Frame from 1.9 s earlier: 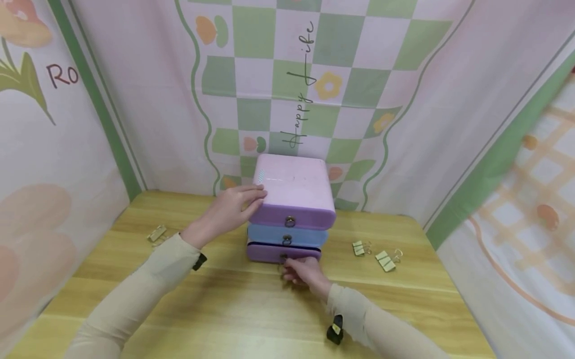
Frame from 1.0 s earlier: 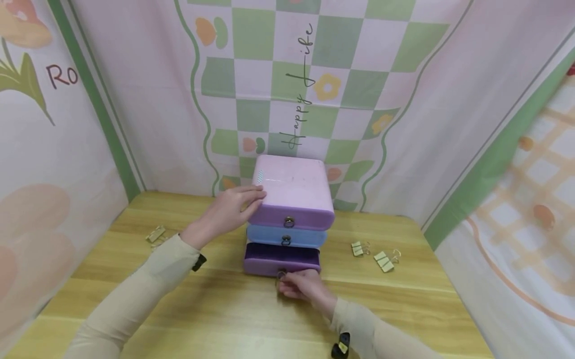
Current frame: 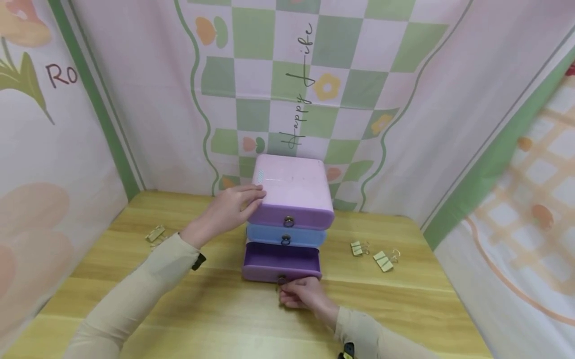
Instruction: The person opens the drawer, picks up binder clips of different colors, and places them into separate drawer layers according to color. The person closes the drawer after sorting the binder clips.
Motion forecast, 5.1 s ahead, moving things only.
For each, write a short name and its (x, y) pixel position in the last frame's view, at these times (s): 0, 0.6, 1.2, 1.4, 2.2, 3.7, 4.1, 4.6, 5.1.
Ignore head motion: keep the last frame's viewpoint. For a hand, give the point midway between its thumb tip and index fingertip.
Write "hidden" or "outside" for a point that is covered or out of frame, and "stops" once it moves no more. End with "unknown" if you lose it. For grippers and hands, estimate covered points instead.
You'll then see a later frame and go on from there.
small yellow binder clip: (357, 248) (357, 248) (357, 248) (357, 248) (357, 248) (357, 248) (355, 248) (351, 248) (344, 249)
right hand: (293, 288) (301, 293) (326, 293) (336, 285) (367, 245) (374, 240) (371, 240) (366, 241) (358, 243)

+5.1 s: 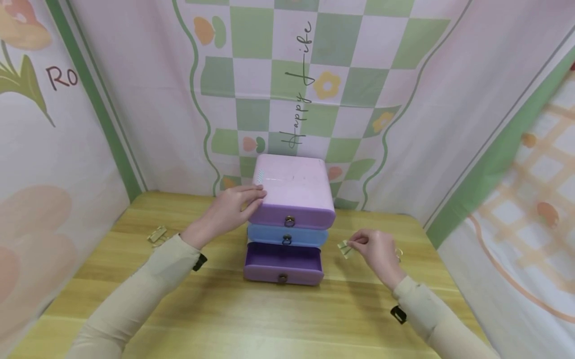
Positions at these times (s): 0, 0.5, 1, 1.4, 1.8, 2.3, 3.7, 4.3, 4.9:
small yellow binder clip: (345, 248) (331, 251) (319, 254) (311, 257) (300, 258) (297, 261) (291, 264) stops
right hand: (360, 242) (347, 245) (334, 247) (323, 249) (311, 251) (306, 255) (299, 253) (316, 251) (347, 247)

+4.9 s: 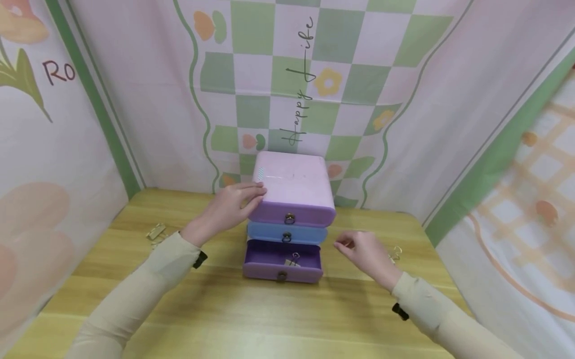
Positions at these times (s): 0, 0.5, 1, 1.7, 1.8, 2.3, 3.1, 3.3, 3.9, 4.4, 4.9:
large yellow binder clip: (393, 257) (393, 257) (393, 257) (393, 257) (393, 257) (386, 258) (385, 256) (382, 253) (371, 251) (357, 252) (344, 253)
right hand: (347, 245) (372, 245) (392, 243) (407, 246) (407, 247) (406, 251) (400, 248) (398, 247) (387, 244) (373, 243) (358, 245)

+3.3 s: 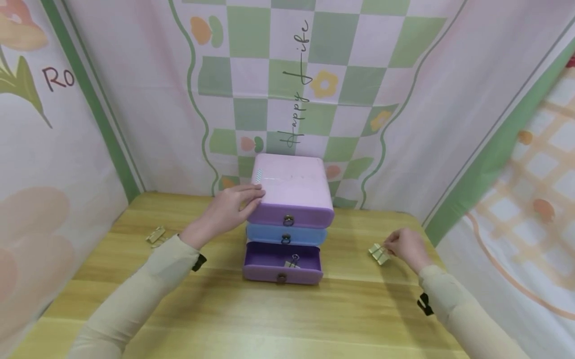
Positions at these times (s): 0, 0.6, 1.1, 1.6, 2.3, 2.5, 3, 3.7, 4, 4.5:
large yellow binder clip: (379, 253) (367, 251) (353, 251) (340, 253) (317, 257) (312, 257) (300, 258) (289, 260) (286, 261) (291, 262)
right hand: (397, 247) (386, 244) (372, 244) (357, 246) (332, 248) (327, 249) (313, 248) (295, 249) (288, 251) (298, 252)

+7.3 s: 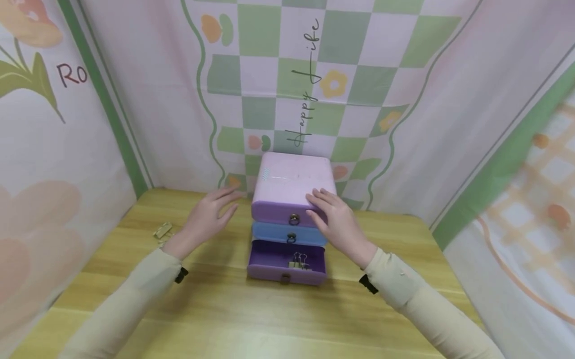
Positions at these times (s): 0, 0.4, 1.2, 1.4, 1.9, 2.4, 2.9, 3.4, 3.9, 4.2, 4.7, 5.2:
yellow binder clip: (163, 230) (163, 230) (163, 230) (163, 230) (163, 230) (164, 230) (170, 230) (184, 227) (198, 225) (208, 227) (222, 234) (242, 240)
left hand: (253, 200) (232, 205) (192, 219) (185, 225) (177, 233) (169, 230) (173, 225) (186, 223) (206, 219) (215, 220) (233, 225) (253, 231)

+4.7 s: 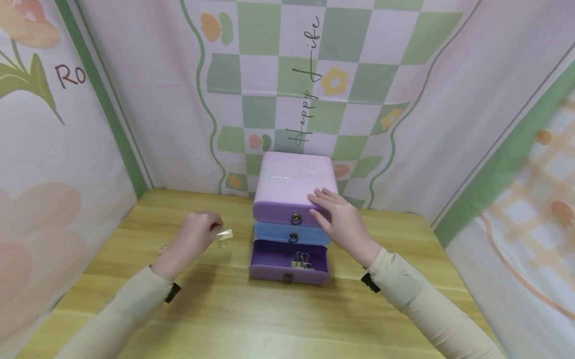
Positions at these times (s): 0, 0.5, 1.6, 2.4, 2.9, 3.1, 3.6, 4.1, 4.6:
yellow binder clip: (224, 235) (244, 241) (267, 250) (268, 256) (273, 260) stops
left hand: (234, 226) (255, 231) (277, 242) (278, 248) (276, 249) (268, 249) (233, 243) (193, 235) (186, 245)

